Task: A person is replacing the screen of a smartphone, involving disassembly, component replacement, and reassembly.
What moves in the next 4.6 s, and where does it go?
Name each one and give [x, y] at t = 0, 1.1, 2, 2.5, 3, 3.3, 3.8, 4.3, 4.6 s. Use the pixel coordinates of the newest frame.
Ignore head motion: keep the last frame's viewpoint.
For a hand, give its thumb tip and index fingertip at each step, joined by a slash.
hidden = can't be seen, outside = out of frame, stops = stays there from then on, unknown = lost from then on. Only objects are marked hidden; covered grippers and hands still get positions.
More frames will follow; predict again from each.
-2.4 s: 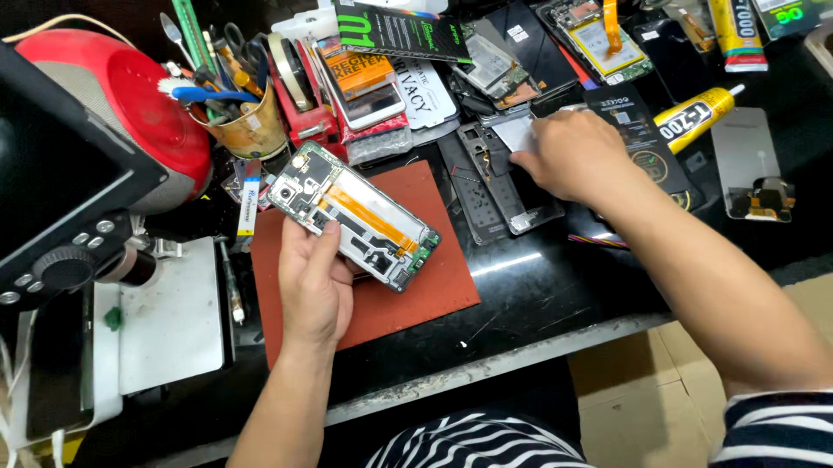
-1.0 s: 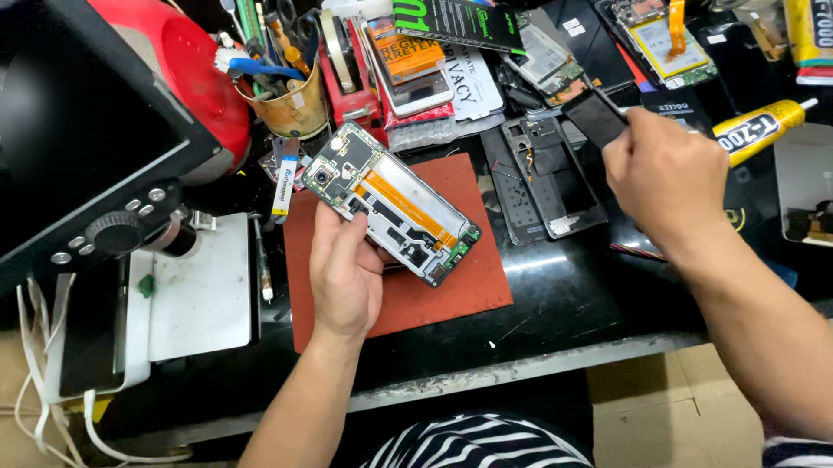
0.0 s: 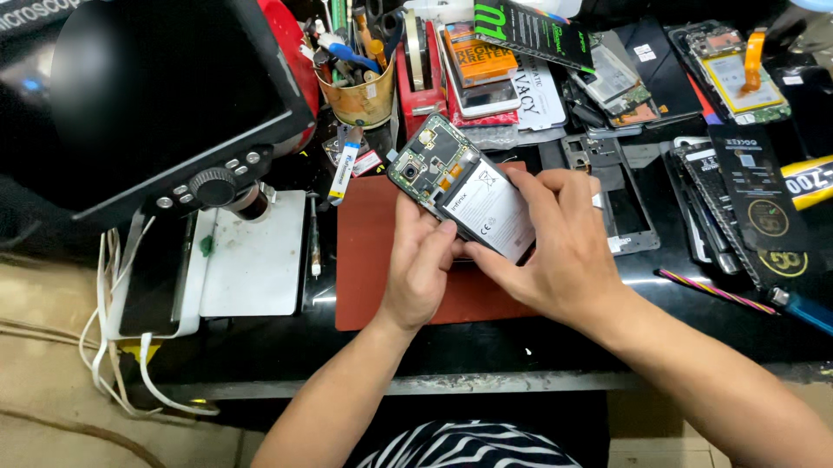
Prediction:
opened Infinix smartphone: [469, 192] [457, 194] [464, 203] [479, 236] [488, 247] [490, 248] [489, 257] [491, 248] [493, 247]
flat gray phone battery: [493, 213] [473, 209] [478, 222] [485, 255] [493, 266] [494, 268] [493, 277] [495, 269] [498, 270]
left hand: [451, 224]/[437, 169] [445, 205]/[435, 169] [442, 208]/[438, 171] [470, 220]/[468, 197] [483, 232]/[484, 215] [483, 235]/[486, 217] [483, 244]/[487, 224] [483, 239]/[487, 225] [485, 239]/[485, 233]
right hand: [470, 247]/[510, 168] [535, 213]/[519, 185] [503, 250]/[500, 241] [506, 227]/[510, 199] [495, 224]/[484, 213] [502, 231]/[487, 219] [503, 253]/[486, 224] [537, 219]/[533, 181] [522, 217]/[512, 200]

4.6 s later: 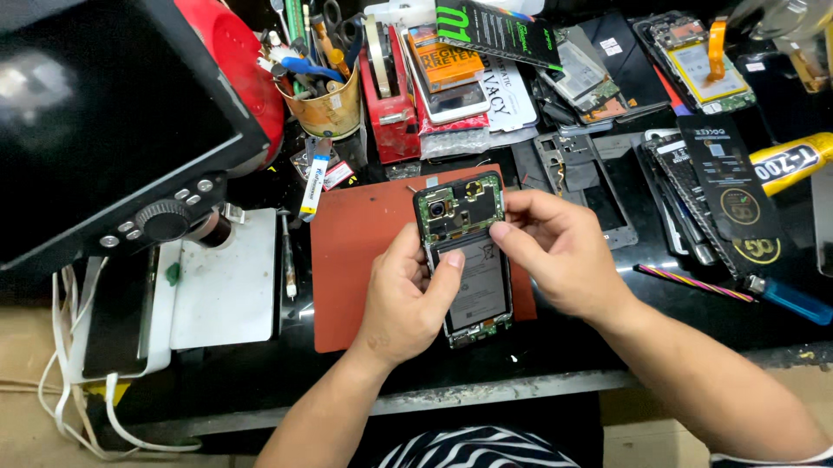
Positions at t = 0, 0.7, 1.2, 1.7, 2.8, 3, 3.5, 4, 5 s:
opened Infinix smartphone: [465, 259] [480, 265] [465, 267] [466, 273] [470, 230] [470, 230] [475, 233] [467, 227] [469, 224]
flat gray phone battery: [471, 282] [488, 288] [473, 288] [471, 295] hidden hidden hidden hidden hidden
left hand: [455, 251]/[455, 244] [472, 270]/[464, 268] [459, 247]/[456, 250] [458, 247]/[458, 247] [469, 267]/[456, 195] [472, 270]/[455, 196] [491, 272]/[450, 192] [497, 272]/[445, 196] [502, 271]/[450, 198]
right hand: [491, 226]/[481, 208] [507, 224]/[493, 222] [497, 237]/[487, 236] [496, 231]/[484, 230] [478, 232]/[476, 195] [480, 234]/[473, 198] [493, 226]/[477, 207] [496, 231]/[486, 207] [500, 233]/[488, 213]

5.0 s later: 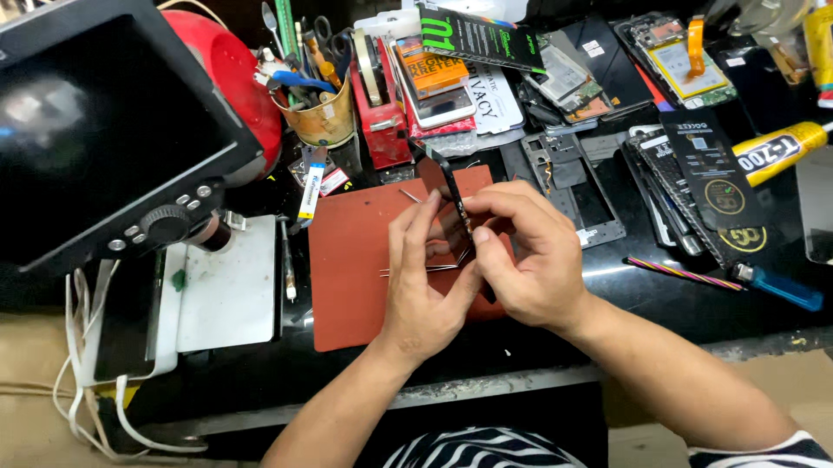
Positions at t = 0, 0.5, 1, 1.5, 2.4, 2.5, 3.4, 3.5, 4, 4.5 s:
opened Infinix smartphone: [452, 218] [451, 220] [452, 219] [450, 219] [453, 218] [451, 219] [415, 193] [426, 185] [407, 208] [418, 214]
left hand: [486, 262]/[433, 195] [488, 263]/[435, 195] [489, 263]/[435, 195] [489, 263]/[436, 195] [490, 262]/[436, 194] [490, 260]/[434, 191] [415, 223]/[375, 181] [404, 221]/[375, 179] [434, 233]/[369, 172] [447, 250]/[383, 162]
right hand: [480, 225]/[468, 207] [481, 225]/[469, 205] [479, 225]/[469, 205] [479, 224]/[470, 204] [483, 222]/[473, 199] [485, 221]/[475, 198] [473, 214]/[443, 201] [478, 210]/[447, 196] [448, 245]/[432, 216] [444, 280]/[439, 207]

